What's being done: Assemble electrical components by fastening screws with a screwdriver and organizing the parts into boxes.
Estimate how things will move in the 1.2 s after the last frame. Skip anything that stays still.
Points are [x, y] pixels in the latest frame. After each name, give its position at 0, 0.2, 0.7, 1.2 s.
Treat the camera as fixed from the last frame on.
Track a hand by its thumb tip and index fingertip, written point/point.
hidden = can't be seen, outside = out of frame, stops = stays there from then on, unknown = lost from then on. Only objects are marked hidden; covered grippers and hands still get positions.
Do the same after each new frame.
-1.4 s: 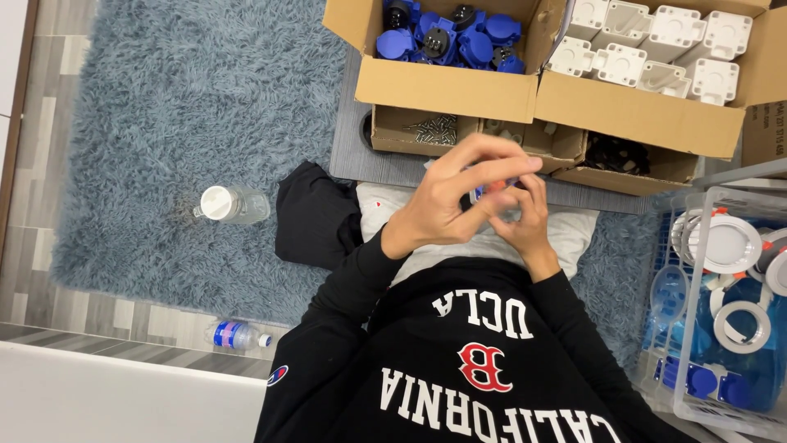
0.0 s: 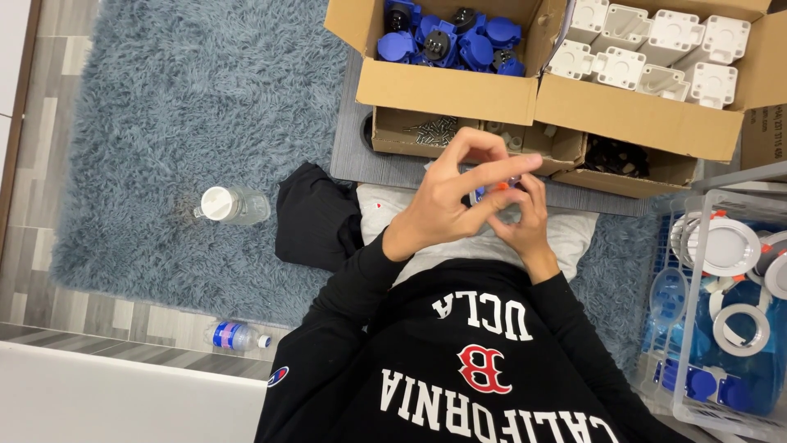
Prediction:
left hand: [520, 191]/[531, 156] [507, 182]/[539, 160] [505, 186]/[540, 167] [509, 189]/[543, 169]

